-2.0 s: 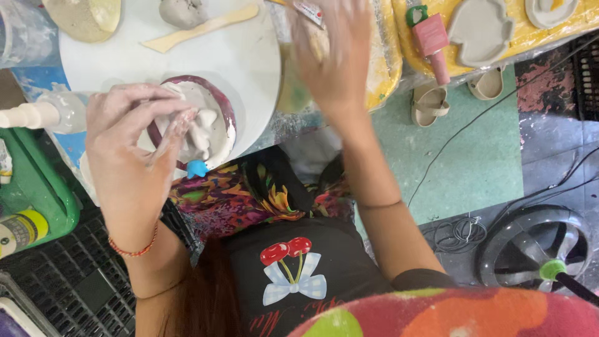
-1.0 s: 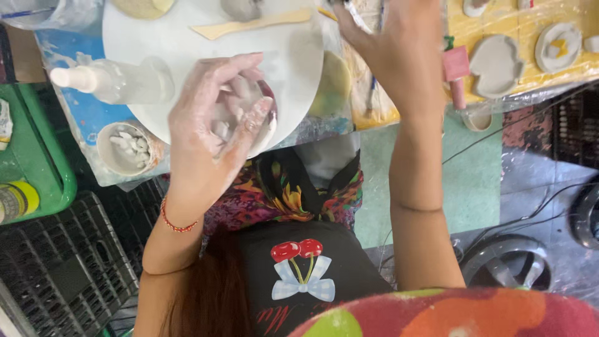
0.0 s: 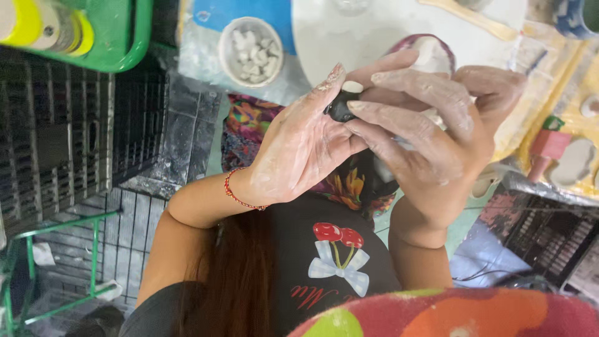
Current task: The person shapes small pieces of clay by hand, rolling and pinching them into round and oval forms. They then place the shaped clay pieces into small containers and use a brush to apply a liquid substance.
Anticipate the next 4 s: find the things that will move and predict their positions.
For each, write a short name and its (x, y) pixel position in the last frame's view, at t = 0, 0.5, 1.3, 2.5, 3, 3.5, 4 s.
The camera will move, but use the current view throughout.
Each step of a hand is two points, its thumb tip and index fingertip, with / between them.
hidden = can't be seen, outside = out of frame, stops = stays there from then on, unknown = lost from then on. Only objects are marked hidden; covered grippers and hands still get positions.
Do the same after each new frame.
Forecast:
small black rounded figure: (343, 106) (281, 72) (273, 48) (311, 30) (310, 29) (312, 34) (316, 63)
small white oval clay piece: (352, 87) (280, 56) (281, 40) (326, 21) (322, 17) (320, 23) (328, 68)
left hand: (330, 69)/(385, 74) (254, 45)/(307, 25) (233, 25)/outside (293, 42)/(290, 22) (291, 32)/(293, 11) (294, 39)/(296, 20) (303, 52)/(307, 48)
right hand: (348, 131)/(363, 108) (322, 76)/(329, 72) (284, 54)/(280, 30) (326, 44)/(331, 22) (328, 38)/(331, 27) (329, 39)/(330, 23) (323, 73)/(338, 58)

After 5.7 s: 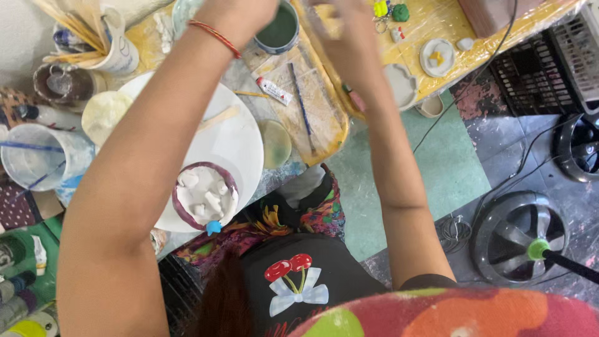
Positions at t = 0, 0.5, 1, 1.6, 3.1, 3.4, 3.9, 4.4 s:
round pale clay piece: hidden hidden hidden (262, 142) (137, 244) (148, 235) (143, 233) (155, 233)

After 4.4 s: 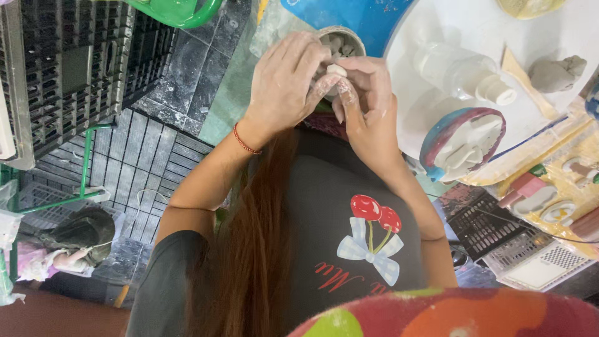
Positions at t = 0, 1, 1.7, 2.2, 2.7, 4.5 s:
round pale clay piece: (336, 71) (349, 74) (356, 77) hidden hidden hidden
left hand: (338, 80)/(326, 59) (343, 73)/(347, 67) (348, 77)/(342, 67) (325, 80)/(334, 54) (338, 96)/(346, 72) outside
right hand: (343, 85)/(346, 67) (348, 76)/(350, 74) (361, 73)/(363, 72) (368, 87)/(363, 57) (349, 107)/(371, 67) outside

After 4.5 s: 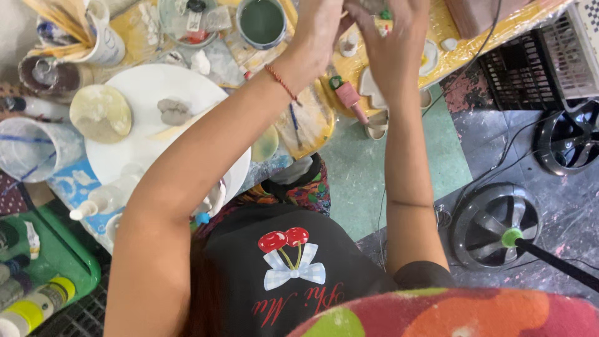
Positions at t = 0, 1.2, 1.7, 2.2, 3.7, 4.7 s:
pale clay disc: (449, 44) (449, 44) (449, 44) (449, 44) (419, 44) hidden

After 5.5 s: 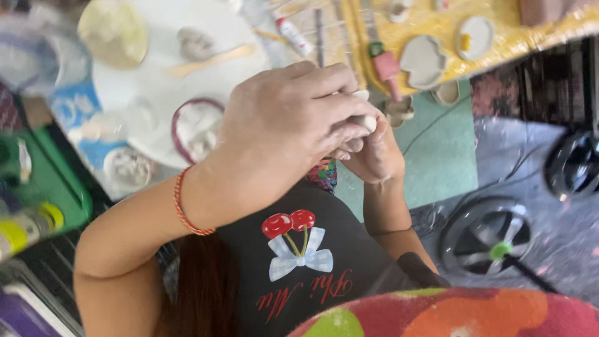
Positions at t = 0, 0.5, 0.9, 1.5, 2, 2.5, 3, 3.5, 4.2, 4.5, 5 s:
pale clay disc: (361, 96) (66, 219) (110, 188) (126, 161) (130, 164) (136, 163) (133, 167) (146, 162) hidden hidden hidden
pale clay disc: (368, 123) (104, 216) (131, 189) (112, 174) (124, 165) (105, 178) hidden hidden (133, 166) (135, 171) (149, 166)
left hand: (352, 136)/(362, 117) (108, 221)/(98, 210) (128, 195)/(127, 189) (115, 176)/(106, 166) (124, 171)/(130, 161) (103, 175)/(99, 164) (135, 169)/(143, 166) (149, 166)/(155, 158) (99, 188)/(106, 174) (144, 171)/(127, 163) (125, 172)/(139, 166)
right hand: (383, 122)/(344, 106) (166, 212)/(162, 200) (138, 201)/(103, 179) (148, 164)/(124, 152) (151, 168)/(125, 154) (151, 160)/(138, 154) (148, 163)/(147, 155) (147, 159)/(162, 159) (139, 165)/(137, 159) (135, 165)/(140, 162) (152, 155)/(159, 152)

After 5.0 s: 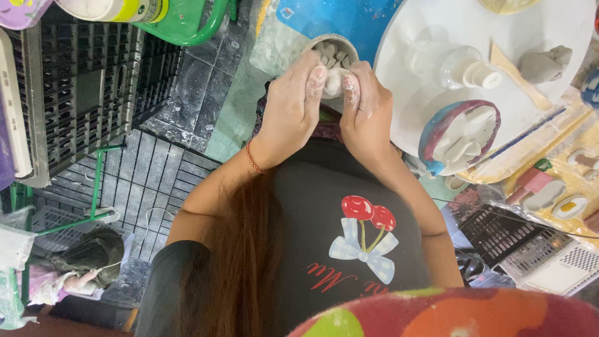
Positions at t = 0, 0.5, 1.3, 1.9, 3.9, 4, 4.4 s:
small cup of clay bits: (330, 59) (330, 59) (330, 59) (330, 59) outside outside outside
left hand: (321, 69)/(323, 71) (333, 75)/(338, 59) (319, 67)/(322, 68) (319, 61)/(318, 63) (363, 21)/outside (366, 13)/outside (370, 8)/outside
right hand: (346, 76)/(345, 75) (348, 80)/(338, 83) (335, 83)/(334, 81) (340, 81)/(343, 82) unknown

